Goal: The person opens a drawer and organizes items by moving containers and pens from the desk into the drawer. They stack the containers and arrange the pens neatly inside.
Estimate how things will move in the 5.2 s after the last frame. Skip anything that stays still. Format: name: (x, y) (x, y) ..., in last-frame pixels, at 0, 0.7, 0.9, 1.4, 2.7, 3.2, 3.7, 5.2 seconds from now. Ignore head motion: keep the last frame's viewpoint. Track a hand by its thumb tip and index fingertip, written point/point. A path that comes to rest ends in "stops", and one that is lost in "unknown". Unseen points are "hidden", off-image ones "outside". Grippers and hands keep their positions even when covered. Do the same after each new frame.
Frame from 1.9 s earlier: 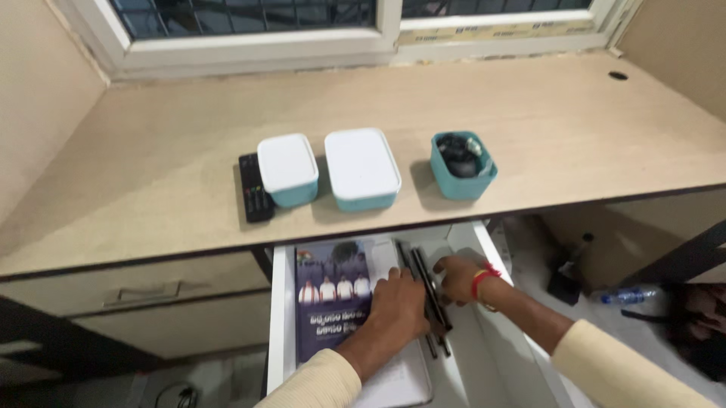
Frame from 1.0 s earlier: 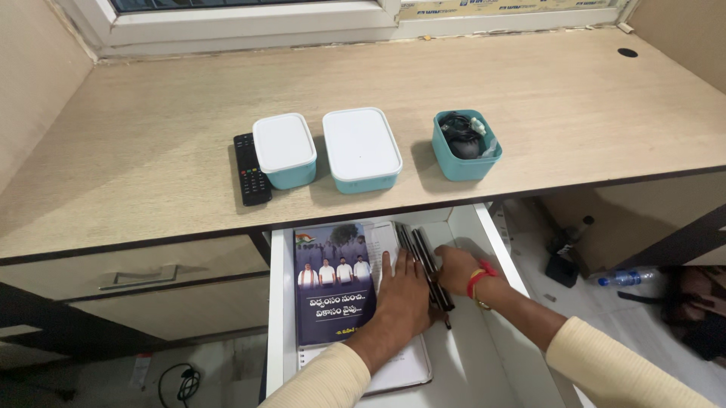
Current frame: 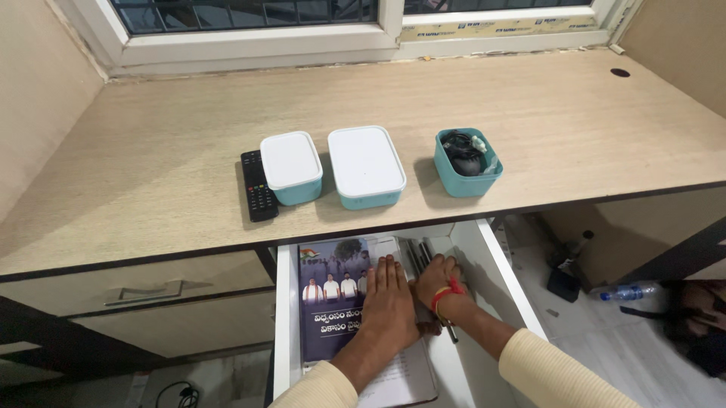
large teal container with white lid: (366, 167) (366, 167) (366, 167) (366, 167) (438, 155) (472, 139) stops
small teal container with white lid: (292, 167) (292, 167) (292, 167) (292, 167) (292, 167) (292, 167) (290, 156) (416, 137)
open teal container holding a mouse and cables: (467, 162) (467, 162) (467, 162) (467, 162) (497, 159) (534, 149) stops
bunch of dark pens: (429, 281) (433, 274) (434, 274) (440, 284) (433, 281) (431, 278) (429, 275) (376, 167)
left hand: (432, 328)/(396, 261) (414, 323)/(392, 265) (420, 328)/(395, 265) (368, 201)/(337, 192) (443, 172)/(428, 178) (484, 160)/(465, 160) (335, 179)/(289, 144) (332, 146)/(333, 137)
right hand: (411, 283)/(441, 266) (425, 289)/(438, 269) (425, 287)/(440, 270) (428, 272)/(448, 267) (421, 270)/(434, 270) (425, 286)/(434, 270) (425, 270)/(430, 267) (372, 174)/(384, 175)

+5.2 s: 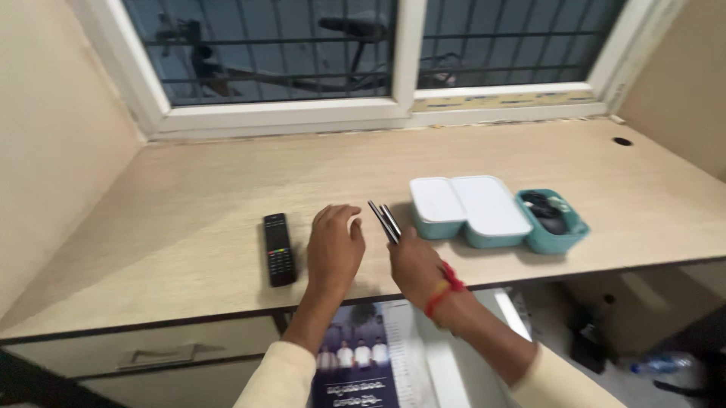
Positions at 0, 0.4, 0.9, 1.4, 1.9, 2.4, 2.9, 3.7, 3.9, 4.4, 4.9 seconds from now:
large teal container with white lid: (491, 211) (491, 211) (491, 211) (491, 211) (491, 211) (491, 211) (491, 211) (491, 211) (491, 211) (487, 224) (514, 292)
small teal container with white lid: (437, 206) (437, 206) (437, 206) (437, 206) (437, 206) (437, 206) (437, 206) (412, 217) stops
bunch of dark pens: (396, 238) (355, 242) (360, 250) (364, 247) (357, 239) (355, 240) (363, 242) stops
left hand: (357, 222)/(357, 212) (345, 284)/(321, 238) (365, 289)/(341, 248) (367, 284)/(352, 249) (355, 281)/(354, 244) (358, 274)/(352, 241) (414, 233)/(411, 240) (398, 224)/(393, 229) (396, 220)/(392, 226) (477, 244)/(470, 244) (498, 331)/(495, 325)
right hand: (393, 247)/(405, 248) (346, 237)/(357, 230) (353, 232)/(372, 239) (373, 240)/(368, 228) (351, 263)/(359, 232) (365, 258)/(369, 229) (458, 243)/(439, 228) (529, 232)/(532, 258) (526, 227)/(526, 252) (519, 240)/(514, 244) (575, 343)/(562, 347)

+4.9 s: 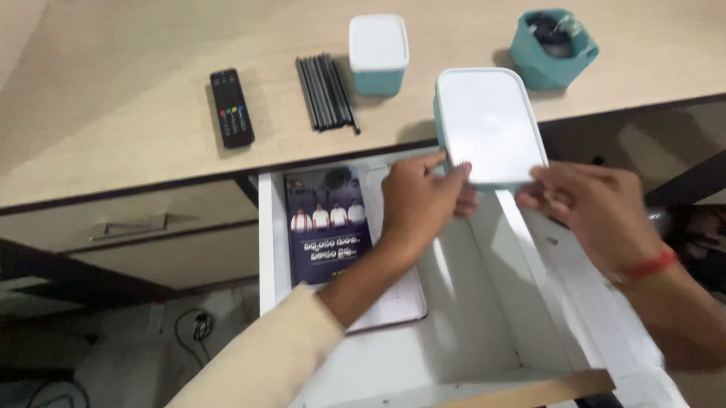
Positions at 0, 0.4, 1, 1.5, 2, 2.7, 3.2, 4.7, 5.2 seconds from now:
large teal container with white lid: (489, 128) (453, 250) (429, 197) (430, 203) stops
small teal container with white lid: (378, 52) (378, 52) (378, 52) (378, 52) (372, 53) (461, 212) (431, 178) (426, 181) (426, 181)
dark slim pen: hidden hidden hidden hidden hidden hidden hidden (374, 117) (406, 182)
left hand: (466, 170)/(466, 167) (431, 275)/(436, 278) (418, 229)/(409, 223) (411, 164)/(395, 172) (350, 52)/(355, 69) (444, 232)/(445, 244) (417, 184)/(419, 192) (340, 101)/(340, 106) (391, 179)/(397, 186)
right hand: (549, 178)/(536, 185) (492, 270)/(494, 290) (459, 262)/(468, 245) (439, 183)/(434, 189) (400, 62)/(399, 70) (502, 224)/(502, 231) (452, 202)/(455, 185) (382, 107)/(389, 105) (428, 204)/(427, 190)

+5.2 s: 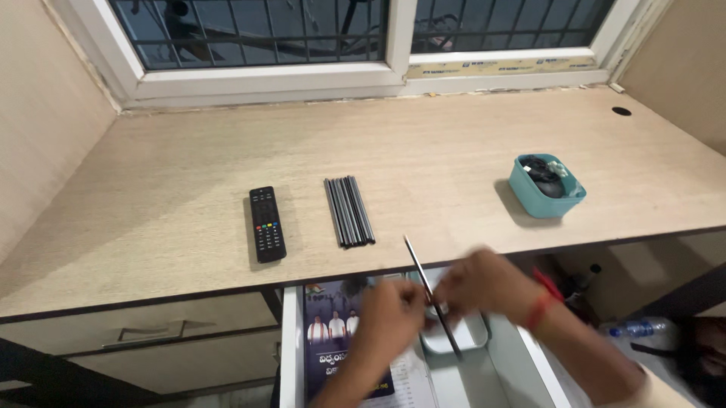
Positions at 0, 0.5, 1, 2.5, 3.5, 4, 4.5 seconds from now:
dark slim pen: (432, 296) (450, 402) hidden hidden hidden hidden hidden
dark slim pen: hidden hidden hidden (393, 210) (446, 392) hidden hidden
left hand: (419, 294)/(425, 301) outside (432, 392)/(430, 405) (369, 211)/(369, 218) unknown
right hand: (452, 318)/(450, 304) outside outside (401, 205)/(407, 205) outside outside (478, 385)/(465, 378)

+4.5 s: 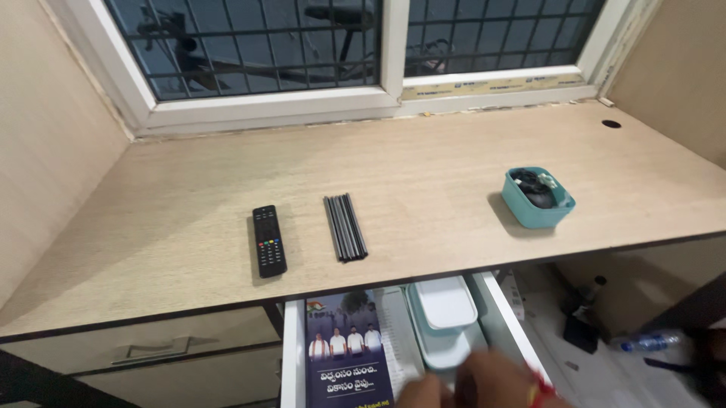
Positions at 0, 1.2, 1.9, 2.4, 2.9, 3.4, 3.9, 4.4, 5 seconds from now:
dark slim pen: hidden (372, 222) (400, 224) (401, 223) (400, 225) (403, 236) (450, 345) outside hidden
left hand: (442, 403)/(449, 401) (367, 237)/(366, 240) (361, 240)/(361, 241) (375, 234)/(368, 237) (374, 228)/(368, 233) (397, 236)/(400, 246) (434, 322)/(437, 330) (464, 406)/outside (453, 398)/(450, 401)
right hand: (478, 397)/(466, 390) (375, 225)/(382, 225) (410, 217)/(417, 220) (408, 223)/(406, 224) (407, 227)/(408, 227) (407, 236)/(415, 238) (458, 356)/(453, 353) outside outside

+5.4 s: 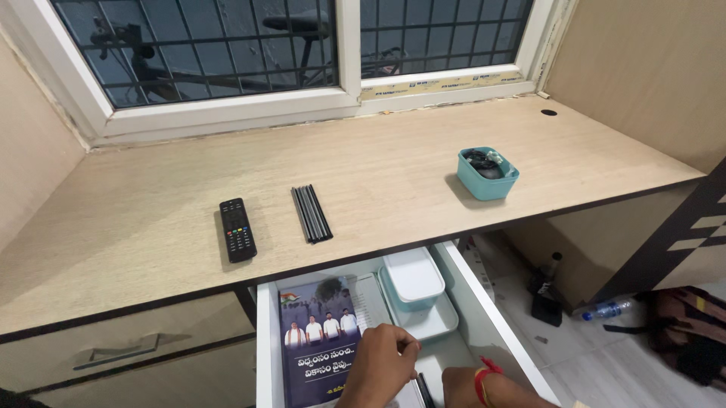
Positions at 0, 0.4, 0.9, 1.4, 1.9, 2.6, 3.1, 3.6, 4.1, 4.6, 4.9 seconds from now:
dark slim pen: hidden hidden hidden hidden hidden (355, 209) (416, 275) (441, 382) (435, 397) stops
left hand: (416, 345)/(416, 351) (410, 343)/(412, 348) (399, 338)/(397, 340) (374, 272)/(373, 274) (310, 202)/(308, 202) (346, 201)/(345, 206) (408, 271)/(413, 275) (437, 385)/(442, 395) (424, 373)/(424, 383) (407, 355)/(409, 362) (403, 352)/(404, 363)

